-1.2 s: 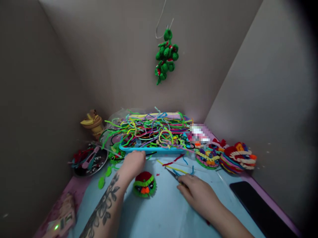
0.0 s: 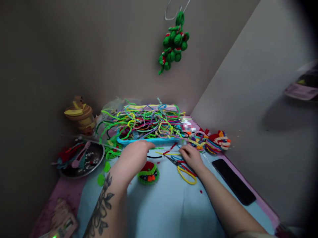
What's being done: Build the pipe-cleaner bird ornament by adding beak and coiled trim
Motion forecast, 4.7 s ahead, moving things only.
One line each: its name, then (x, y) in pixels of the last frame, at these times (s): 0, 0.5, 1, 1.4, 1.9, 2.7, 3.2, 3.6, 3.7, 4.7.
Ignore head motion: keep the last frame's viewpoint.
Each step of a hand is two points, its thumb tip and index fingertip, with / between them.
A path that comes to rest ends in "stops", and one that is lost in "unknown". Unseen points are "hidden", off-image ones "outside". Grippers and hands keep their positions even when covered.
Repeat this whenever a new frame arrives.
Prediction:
green pipe cleaner: (158, 148) (162, 144) (166, 140) (168, 142) (175, 145) (166, 143) (167, 156) (180, 150) (178, 145) (169, 139)
thin translucent rod: (180, 147) (181, 144) (170, 134) (168, 136) (167, 143) (164, 143) (163, 157) (174, 148) (170, 142) (164, 138)
left hand: (141, 155)/(154, 149) (145, 151)/(157, 145) (152, 146)/(160, 140) (163, 145)/(164, 143) (169, 146)/(171, 149) (159, 152)/(161, 153) (163, 150)/(161, 153) (172, 152)/(171, 155) (170, 150)/(169, 152) (160, 149)/(159, 142)
right hand: (180, 150)/(179, 152) (185, 148)/(183, 148) (176, 140)/(169, 139) (176, 143)/(168, 140) (174, 146)/(170, 144) (167, 145)/(163, 146) (167, 155)/(164, 159) (180, 149)/(176, 151) (178, 145)/(174, 145) (173, 140)/(167, 140)

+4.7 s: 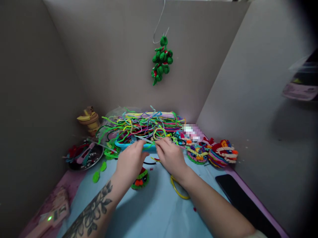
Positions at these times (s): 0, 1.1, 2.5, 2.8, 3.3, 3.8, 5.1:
green pipe cleaner: (153, 143) (149, 159) (152, 145) (151, 148) (149, 159) (151, 152) (152, 142)
thin translucent rod: (150, 142) (148, 160) (153, 145) (152, 148) (146, 160) (150, 150) (155, 142)
left hand: (146, 153)/(146, 146) (148, 157)/(147, 161) (146, 150)/(147, 150) (144, 150)/(146, 151) (145, 155)/(147, 158) (147, 151)/(148, 153) (143, 147)/(147, 143)
right hand: (158, 145)/(154, 145) (155, 155)/(149, 159) (157, 146)/(154, 147) (155, 149)/(151, 150) (153, 155)/(149, 158) (153, 153)/(154, 155) (160, 144)/(156, 145)

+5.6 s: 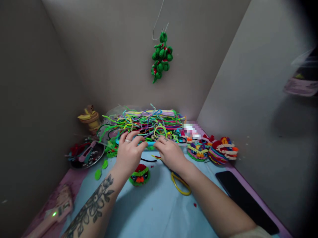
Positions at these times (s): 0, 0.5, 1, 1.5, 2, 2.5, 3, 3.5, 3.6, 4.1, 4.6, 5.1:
green pipe cleaner: (151, 147) (151, 150) (155, 141) (152, 144) (151, 142) (152, 145) (150, 146) (148, 156) (148, 154) (151, 143) stops
thin translucent rod: (154, 147) (155, 150) (159, 147) (155, 144) (155, 143) (155, 145) (153, 146) (151, 155) (151, 153) (149, 141) (150, 142) (154, 145)
left hand: (143, 144)/(147, 146) (146, 146)/(148, 147) (146, 146)/(147, 146) (149, 147)/(148, 150) (147, 147)/(146, 147) (149, 150)/(147, 153) (143, 149)/(143, 151) (142, 150)/(143, 154) (142, 149)/(142, 152) (145, 148)/(143, 153) (147, 149)/(147, 149) (143, 149)/(144, 149)
right hand: (159, 147)/(154, 149) (160, 148)/(155, 151) (157, 144)/(160, 147) (159, 146)/(155, 147) (157, 146)/(156, 147) (157, 145)/(157, 148) (155, 147)/(154, 149) (155, 153)/(153, 158) (155, 151)/(154, 155) (155, 145)/(157, 148) (158, 145)/(156, 144) (159, 145)/(157, 146)

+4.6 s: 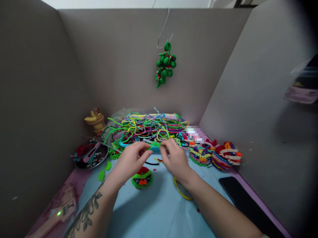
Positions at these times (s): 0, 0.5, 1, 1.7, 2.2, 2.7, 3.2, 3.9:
green pipe cleaner: (156, 145) (155, 147) (153, 155) (158, 145) stops
thin translucent rod: (154, 144) (158, 147) (157, 155) (161, 145) stops
left hand: (151, 151)/(151, 151) (147, 150)/(148, 151) (149, 150)/(148, 153) (155, 151)/(151, 154) (147, 141)/(149, 143) (145, 144)/(144, 140) (154, 149)/(153, 151) (155, 146)/(154, 157)
right hand: (162, 147)/(159, 146) (162, 148)/(160, 148) (160, 154)/(158, 157) (166, 145)/(164, 147) (166, 145)/(163, 146) (164, 148)/(161, 149) (165, 146)/(163, 148) (165, 146)/(163, 151)

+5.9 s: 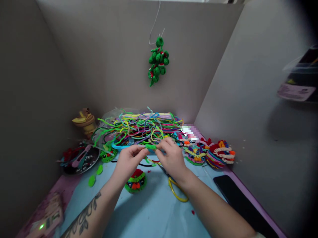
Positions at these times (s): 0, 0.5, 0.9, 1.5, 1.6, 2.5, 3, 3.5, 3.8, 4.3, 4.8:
left hand: (149, 149)/(149, 154) (146, 148)/(146, 152) (146, 149)/(147, 149) (146, 148)/(146, 154) (146, 147)/(146, 151) (146, 149)/(145, 148) (144, 146)/(143, 148) (144, 147)/(144, 144) (145, 148)/(145, 149) (145, 146)/(145, 154) (142, 145)/(143, 144)
right hand: (158, 148)/(156, 152) (152, 152)/(152, 147) (151, 153)/(150, 146) (152, 152)/(152, 156) (151, 152)/(150, 151) (157, 146)/(155, 147) (157, 150)/(153, 149) (155, 149)/(153, 152) (157, 148)/(155, 151) (157, 150)/(153, 153) (154, 152)/(152, 149)

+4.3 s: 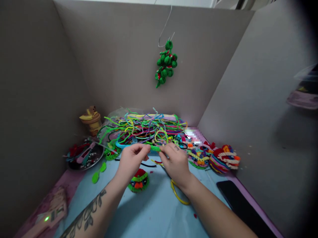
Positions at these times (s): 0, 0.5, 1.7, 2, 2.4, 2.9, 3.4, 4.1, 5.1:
left hand: (151, 145)/(150, 154) (148, 145)/(149, 144) (147, 155)/(154, 152) (146, 154)/(153, 151) (148, 146)/(151, 145) stops
right hand: (162, 150)/(158, 153) (159, 152)/(157, 149) (161, 155)/(160, 155) (161, 153)/(158, 153) (162, 152)/(156, 148) (163, 150)/(161, 150) (164, 149)/(161, 149) (166, 151)/(161, 149) (164, 150)/(162, 144)

